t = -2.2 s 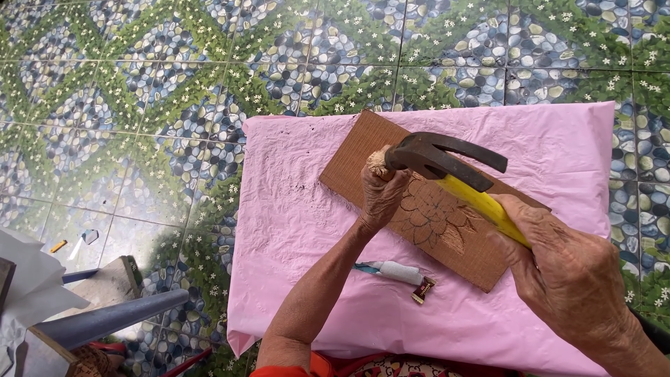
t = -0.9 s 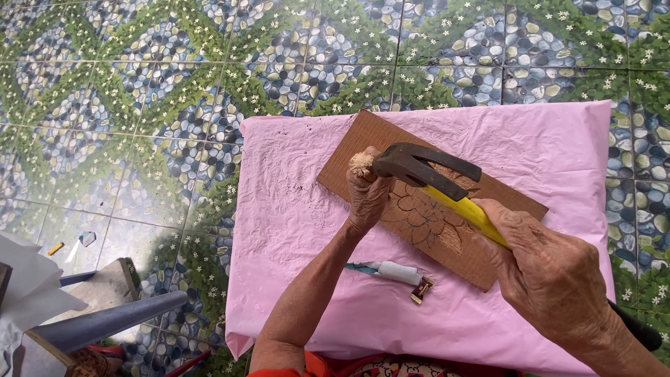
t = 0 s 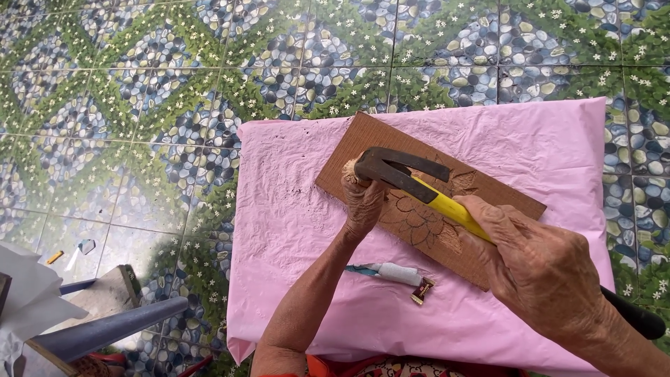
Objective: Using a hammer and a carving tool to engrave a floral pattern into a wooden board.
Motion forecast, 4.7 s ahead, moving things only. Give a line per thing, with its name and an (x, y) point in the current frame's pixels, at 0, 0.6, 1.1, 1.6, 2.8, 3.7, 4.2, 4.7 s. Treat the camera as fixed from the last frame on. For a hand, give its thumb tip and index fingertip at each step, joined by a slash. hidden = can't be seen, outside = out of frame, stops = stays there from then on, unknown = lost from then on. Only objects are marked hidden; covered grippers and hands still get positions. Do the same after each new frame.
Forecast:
claw hammer with yellow and black handle: (457, 213) (448, 214) (458, 214) (461, 221) (469, 234) (478, 243) (508, 245) (513, 245)
wooden-handled carving chisel: (356, 176) (352, 177) (354, 178) (366, 189) (370, 195) (374, 199) (354, 187) (355, 189)
left hand: (386, 173)/(376, 173) (377, 171)/(371, 158) (383, 175)/(382, 185) (406, 180)/(398, 179) (402, 185)/(398, 188) (412, 185)/(398, 197) (384, 172)/(372, 187) (388, 175)/(373, 192)
right hand: (478, 233)/(462, 195) (467, 239)/(456, 198) (480, 231)/(467, 199) (500, 241)/(476, 206) (497, 256)/(482, 220) (493, 265)/(490, 230) (502, 269)/(526, 251) (505, 268)/(521, 231)

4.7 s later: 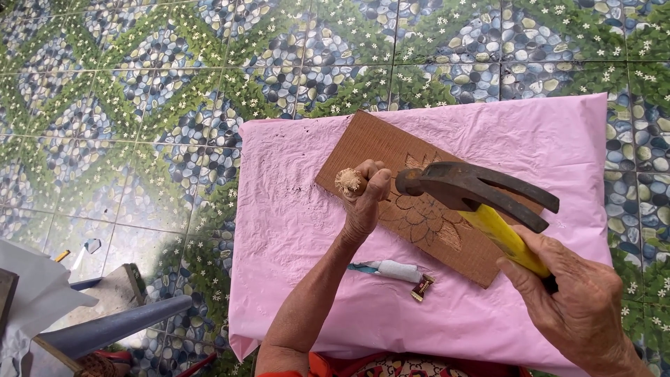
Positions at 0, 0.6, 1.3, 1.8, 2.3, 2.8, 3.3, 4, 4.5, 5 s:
claw hammer with yellow and black handle: (511, 241) (507, 241) (511, 232) (509, 232) (488, 227) (536, 230) (540, 230) (533, 230) (526, 230) (520, 229)
wooden-handled carving chisel: (354, 185) (366, 187) (376, 192) (375, 194) (371, 194) (363, 176) (378, 164) (373, 175) (370, 178) (370, 181)
left hand: (387, 172)/(372, 188) (398, 172)/(382, 189) (407, 183)/(401, 184) (407, 179)/(403, 175) (400, 180)/(389, 164) (389, 164)/(386, 175) (381, 168)/(383, 156) (392, 174)/(395, 181) (388, 176)/(390, 180) (389, 180)/(392, 180)
right hand: (503, 263)/(519, 227) (504, 266)/(517, 230) (508, 263)/(522, 232) (507, 257)/(516, 214) (493, 258)/(501, 210) (528, 258)/(545, 211) (528, 257)/(546, 215) (525, 258)/(538, 218) (521, 257)/(535, 217) (517, 258)/(531, 219)

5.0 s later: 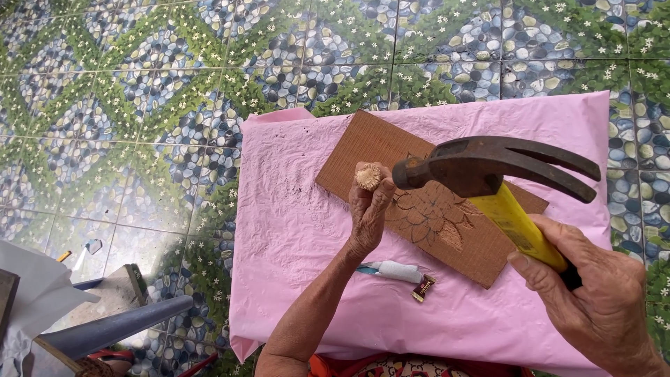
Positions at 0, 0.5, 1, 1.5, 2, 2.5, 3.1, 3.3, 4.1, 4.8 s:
claw hammer with yellow and black handle: (521, 228) (525, 246) (451, 212) (451, 214) (472, 217) (476, 219) (451, 219) (493, 231) (482, 227) (478, 228)
left hand: (389, 179)/(391, 180) (392, 185)/(390, 170) (392, 189)/(389, 177) (394, 193)/(387, 173) (389, 182)/(386, 164) (391, 183)/(389, 169) (397, 189)/(388, 175) (395, 187)/(395, 179) (386, 183)/(385, 172) (390, 186)/(387, 174)
right hand: (518, 258)/(532, 218) (505, 259)/(532, 226) (485, 242)/(463, 196) (487, 241)/(466, 196) (494, 244)/(489, 200) (499, 246)/(491, 203) (499, 248)/(466, 203) (484, 248)/(486, 204) (497, 252)/(503, 211) (497, 254)/(499, 214)

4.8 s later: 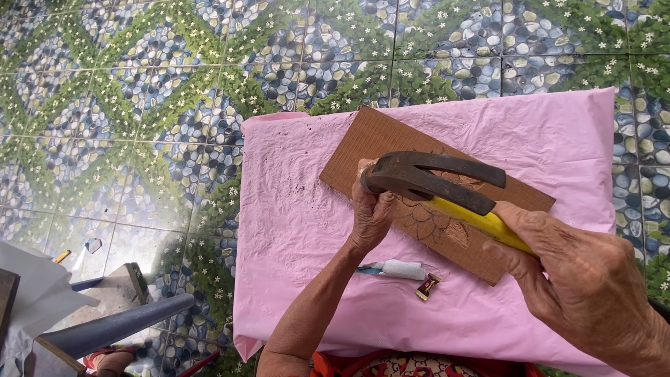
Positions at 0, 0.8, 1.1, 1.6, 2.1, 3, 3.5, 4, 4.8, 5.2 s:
claw hammer with yellow and black handle: (484, 222) (467, 223) (493, 223) (485, 220) (490, 224) (498, 215) (494, 217) (489, 217) (524, 226) (509, 207)
wooden-handled carving chisel: hidden hidden hidden (366, 174) (369, 177) (374, 182) (374, 183) (372, 185) (379, 182) (383, 181)
left hand: (394, 182)/(391, 170) (396, 180)/(388, 180) (388, 180)/(387, 167) (391, 182)/(387, 168) (392, 181)/(391, 169) (400, 177)/(399, 159) (397, 179)/(395, 165) (397, 179)/(399, 163) (403, 182)/(405, 185) (407, 181)/(406, 179)
right hand: (503, 248)/(505, 208) (502, 250)/(479, 206) (500, 251)/(511, 213) (502, 248)/(505, 206) (499, 247)/(509, 211) (501, 239)/(513, 212) (505, 241)/(513, 208) (507, 239)/(510, 205) (513, 237)/(514, 199) (511, 230)/(513, 184)

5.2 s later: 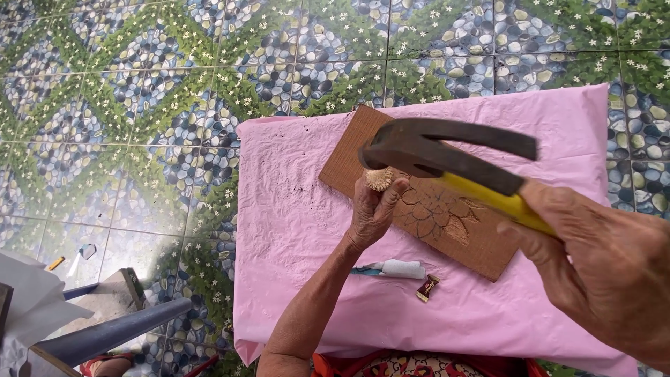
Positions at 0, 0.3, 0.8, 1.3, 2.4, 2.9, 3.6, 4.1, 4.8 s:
claw hammer with yellow and black handle: (506, 203) (470, 204) (468, 200) (501, 211) (497, 206) (495, 207) (493, 205) (489, 208) (491, 213)
wooden-handled carving chisel: (380, 180) (379, 185) (377, 183) (369, 172) (368, 179) (369, 180) (374, 185) stops
left hand: (404, 179)/(402, 178) (403, 180)/(404, 178) (400, 181)/(404, 174) (396, 176)/(393, 159) (398, 177)/(394, 171) (397, 177)/(396, 171) (400, 181)/(400, 190) (401, 182)/(406, 182) (399, 187)/(401, 175)
right hand: (508, 227)/(510, 180) (515, 227)/(490, 185) (500, 230)/(479, 187) (510, 237)/(515, 197) (507, 232)/(507, 190) (505, 232)/(506, 190) (497, 223)/(492, 184) (510, 232)/(488, 193) (515, 237)/(500, 197)

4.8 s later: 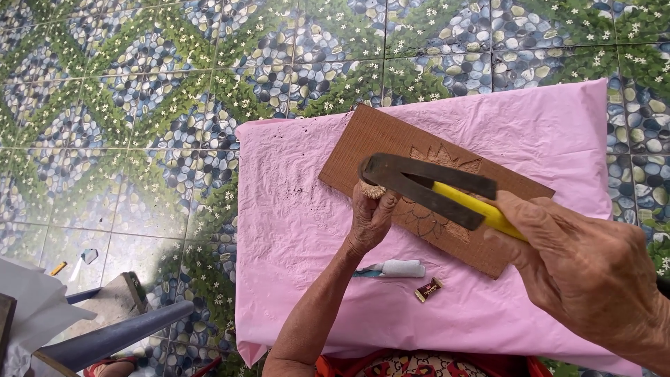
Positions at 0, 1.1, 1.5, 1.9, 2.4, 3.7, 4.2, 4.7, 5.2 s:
claw hammer with yellow and black handle: (486, 213) (484, 230) (488, 231) (488, 234) (494, 236) (503, 246) (557, 224) (554, 204) (560, 236)
wooden-handled carving chisel: (374, 191) (376, 197) (380, 197) (377, 193) (379, 194) (389, 200) (330, 170) (319, 183) (329, 182)
wooden board with carved flower: (433, 191) (433, 191) (433, 191) (433, 191) (433, 191) (433, 191) (438, 192) (435, 191) (440, 207)
left hand: (396, 188)/(397, 176) (400, 191)/(400, 193) (406, 199)/(405, 192) (399, 190)/(396, 187) (401, 189)/(398, 189) (413, 197)/(406, 196) (345, 171)/(339, 159) (338, 176)/(332, 162) (350, 174)/(340, 161)
right hand: (510, 235)/(495, 196) (508, 247)/(493, 212) (510, 254)/(505, 220) (509, 255)/(502, 222) (512, 260)/(507, 223) (515, 264)/(515, 226) (530, 244)/(540, 247) (538, 226)/(542, 222) (541, 259)/(549, 252)

